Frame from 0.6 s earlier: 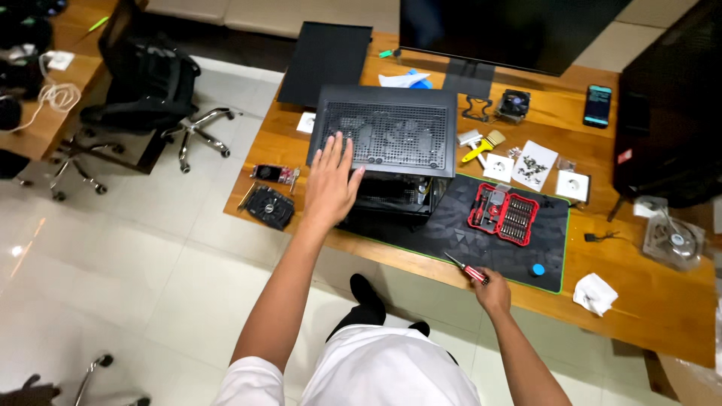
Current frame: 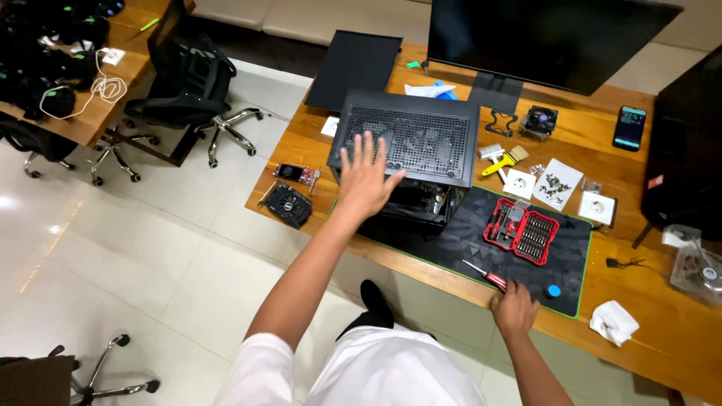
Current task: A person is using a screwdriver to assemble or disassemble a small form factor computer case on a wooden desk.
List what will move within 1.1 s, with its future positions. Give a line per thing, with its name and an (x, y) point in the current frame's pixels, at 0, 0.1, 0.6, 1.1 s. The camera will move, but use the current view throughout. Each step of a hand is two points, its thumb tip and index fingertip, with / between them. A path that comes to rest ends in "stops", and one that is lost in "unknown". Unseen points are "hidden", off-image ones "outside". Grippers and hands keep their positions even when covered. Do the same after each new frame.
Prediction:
left hand: (406, 173)/(385, 142) (428, 170)/(412, 135) (464, 173)/(459, 134) (356, 127)/(337, 114)
right hand: (497, 297)/(508, 281) (495, 303)/(508, 282) (489, 310)/(503, 281) (470, 271)/(487, 247)

